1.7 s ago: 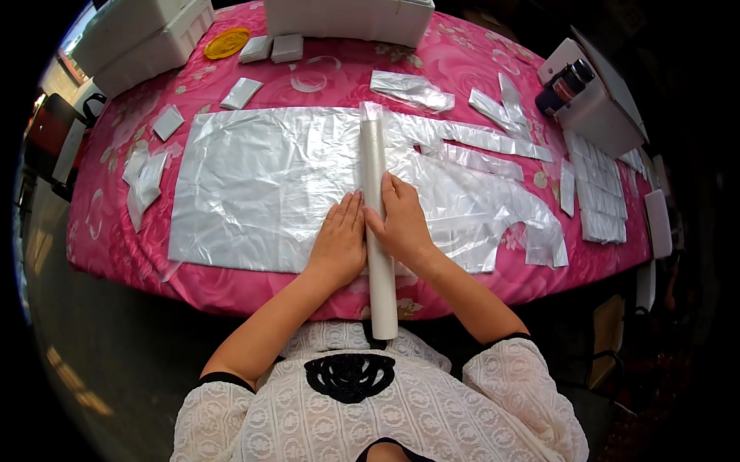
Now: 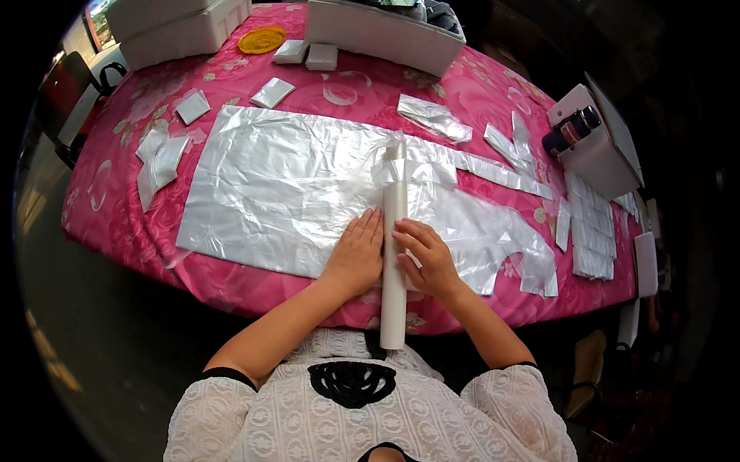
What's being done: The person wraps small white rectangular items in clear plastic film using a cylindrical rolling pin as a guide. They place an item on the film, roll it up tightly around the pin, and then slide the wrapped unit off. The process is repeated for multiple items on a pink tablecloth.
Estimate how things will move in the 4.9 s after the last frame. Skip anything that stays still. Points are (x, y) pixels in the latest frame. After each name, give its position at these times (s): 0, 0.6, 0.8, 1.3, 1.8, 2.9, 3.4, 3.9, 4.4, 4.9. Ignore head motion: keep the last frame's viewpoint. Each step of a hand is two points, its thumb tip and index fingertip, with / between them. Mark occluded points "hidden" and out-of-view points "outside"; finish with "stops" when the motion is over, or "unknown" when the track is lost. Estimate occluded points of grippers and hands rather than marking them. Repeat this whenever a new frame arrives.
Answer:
white cylindrical rolling tube: (394, 246) (306, 252) (297, 252) (287, 243) (294, 246) (337, 230) (312, 237) (303, 230) (242, 207) (284, 216)
clear plastic bag: (387, 196) (311, 203) (297, 191) (290, 194) (299, 193) (344, 207) (324, 198) (306, 195) (244, 181) (288, 163)
clear plastic bag: hidden hidden hidden hidden (357, 207) (405, 212) (334, 194) stops
left hand: (377, 252)/(380, 217) (200, 249)/(207, 225) (206, 295)/(209, 275) (247, 271)/(248, 244) (300, 267)/(284, 221) (332, 298)/(318, 246) (283, 288)/(275, 250) (297, 320)/(272, 272) (238, 293)/(201, 254) (236, 317)/(295, 296)
right hand: (398, 258)/(394, 233) (262, 279)/(246, 270) (284, 237)/(269, 216) (291, 172)/(286, 142) (310, 214)/(330, 205) (483, 183)/(469, 176) (536, 203)/(554, 183) (293, 250)/(283, 209) (201, 195)/(192, 171) (290, 175)/(248, 168)

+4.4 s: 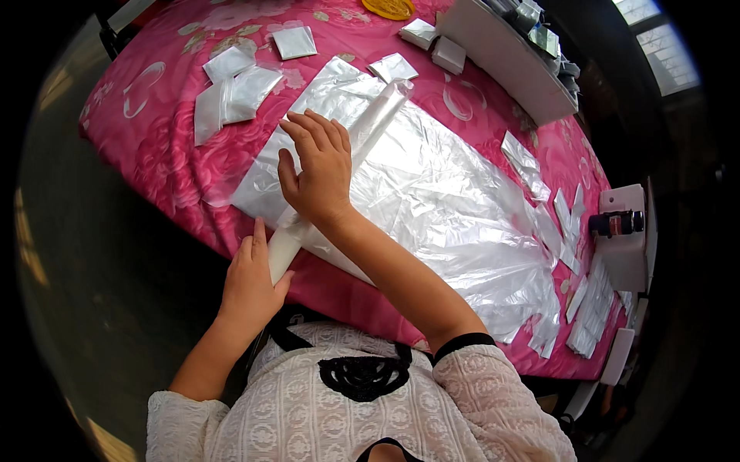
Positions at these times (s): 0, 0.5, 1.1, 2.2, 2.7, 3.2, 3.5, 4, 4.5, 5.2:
white cylindrical rolling tube: (327, 185) (398, 230) (474, 259) (460, 235) (444, 234) (399, 253) (382, 283) (372, 289) (373, 289) (352, 308)
clear plastic bag: (345, 159) (439, 186) (525, 240) (509, 219) (476, 226) (438, 231) (432, 260) (415, 274) (415, 274) (428, 279)
left hand: (288, 275)/(258, 219) (327, 336)/(374, 311) (398, 368)/(409, 348) (401, 348)/(405, 312) (393, 299)/(403, 300) (383, 307)/(379, 290) (374, 320)/(365, 306) (359, 331)/(347, 322) (359, 332)/(348, 324) (344, 344)/(335, 330)
right hand: (287, 155)/(287, 123) (452, 210)/(372, 157) (497, 297)/(462, 251) (433, 318)/(422, 288) (396, 316)/(390, 292) (424, 293)/(453, 265) (375, 292)/(389, 280) (473, 233)/(474, 229) (464, 238)/(464, 234) (494, 233)/(489, 235)

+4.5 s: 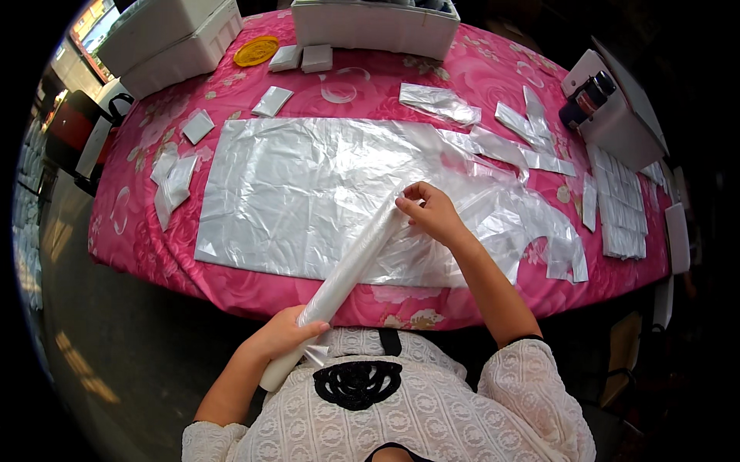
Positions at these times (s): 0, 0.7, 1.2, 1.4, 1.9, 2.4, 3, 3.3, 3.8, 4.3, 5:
white cylindrical rolling tube: (338, 286) (327, 310) (309, 341) (327, 328) (371, 225) (371, 225) (488, 184) (486, 188) stops
clear plastic bag: (361, 256) (380, 256) (451, 231) (430, 232) (396, 232) (389, 238) (385, 259) (383, 260) (377, 262) (377, 262) (403, 249)
left hand: (328, 328)/(325, 325) (321, 343)/(317, 334) (264, 380)/(273, 364) (267, 363)/(276, 337) (384, 289)/(389, 254) (389, 316)/(392, 262) (388, 313)/(394, 263) unknown
right hand: (398, 201)/(403, 198) (437, 181)/(436, 186) (518, 163)/(518, 166) (496, 157)/(496, 160) (422, 165)/(422, 168) (407, 192)/(413, 168) (490, 217)/(501, 190) (489, 218)/(503, 192) (487, 213)/(499, 186) (487, 214)/(498, 186) (481, 216)/(493, 189)

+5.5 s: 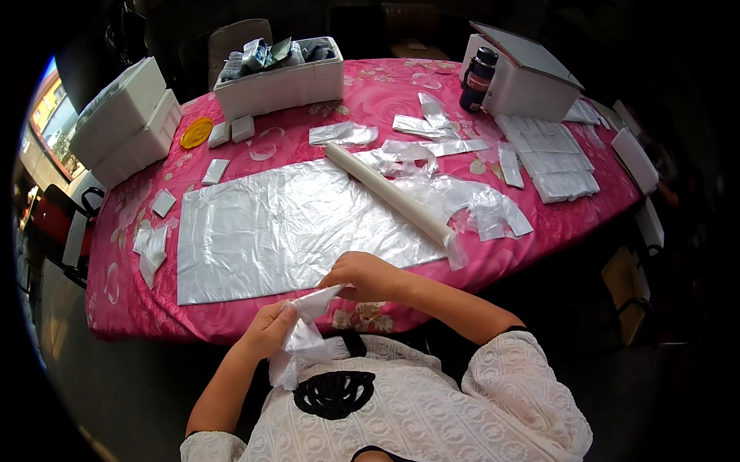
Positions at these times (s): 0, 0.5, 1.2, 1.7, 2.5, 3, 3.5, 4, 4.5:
white cylindrical rolling tube: (390, 193) (390, 193) (390, 193) (390, 193) (334, 231) (341, 237) (343, 240) stops
clear plastic bag: (303, 329) (334, 168) (351, 122) stops
clear plastic bag: (306, 225) (306, 225) (306, 225) (306, 225) (306, 225) (336, 229) (325, 228) (316, 224) (313, 226)
folded plastic strip: (416, 126) (416, 126) (426, 125) (433, 111) stops
left hand: (290, 306)/(307, 310) (241, 285)/(245, 277) (248, 291)/(246, 267) (250, 289)/(249, 262) (328, 271)/(320, 235) (355, 281)/(347, 241) (362, 284)/(348, 245) (372, 280)/(358, 244) (373, 280)/(358, 244)
right hand: (342, 299)/(322, 286) (366, 163)/(365, 167) (423, 128)/(430, 119) (385, 155)/(388, 136) (355, 254)/(351, 225) (460, 175)/(466, 162) (428, 213)/(436, 191) (470, 193)/(477, 198) (437, 216)/(447, 196)

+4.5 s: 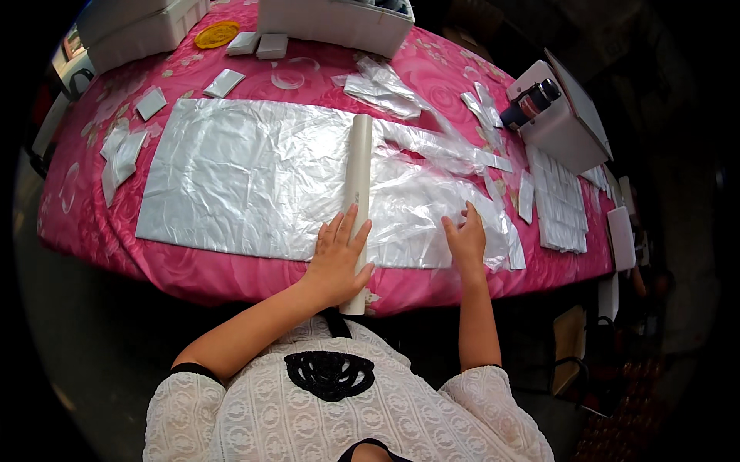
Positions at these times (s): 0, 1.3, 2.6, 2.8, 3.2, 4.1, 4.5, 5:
clear plastic bag: (324, 185) (329, 187) (316, 200) (316, 199) (297, 191) (314, 185) stops
left hand: (369, 267)/(367, 223) (345, 239)/(344, 225) (287, 231)/(302, 239) (283, 226)/(297, 236) (205, 172)/(210, 181) (336, 234)/(339, 195) stops
right hand: (448, 219)/(464, 204) (361, 252)/(382, 211) (345, 280)/(338, 256) (335, 281)/(330, 257) (332, 308)/(364, 282) (344, 307)/(365, 289) (350, 203)/(363, 197) (399, 118)/(411, 113)

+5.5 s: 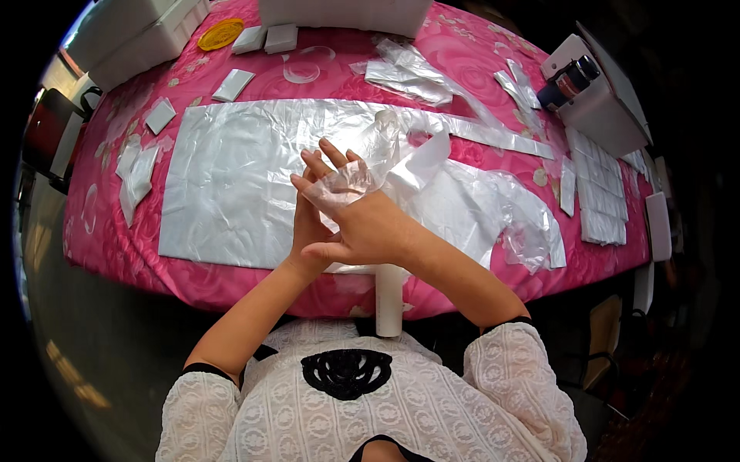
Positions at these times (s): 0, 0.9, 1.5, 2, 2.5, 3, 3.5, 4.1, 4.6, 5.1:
white cylindrical rolling tube: (388, 225) (389, 222) (384, 223) (346, 224) (279, 224) (241, 217) (246, 217) (263, 182) (253, 180) (360, 207)
clear plastic bag: (341, 182) (324, 184) (327, 185) (333, 186) (277, 184) (244, 183) (248, 171) (268, 141) (270, 143) (378, 165)
left hand: (359, 213)/(324, 162) (261, 234)/(280, 196) (306, 235)/(302, 208) (267, 223)/(276, 200) (269, 295)/(255, 255) (246, 304)/(204, 267) (251, 317)/(215, 269) (268, 313)/(273, 271) (261, 318)/(268, 264) (284, 376)/(373, 330)
right hand: (308, 254)/(297, 178) (393, 261)/(397, 215) (406, 265)/(385, 242) (321, 302)/(305, 269) (269, 251)/(251, 220) (206, 228)/(204, 210) (222, 213)/(262, 148) (279, 204)/(277, 193) (427, 161)/(457, 132) (383, 294)/(292, 161)

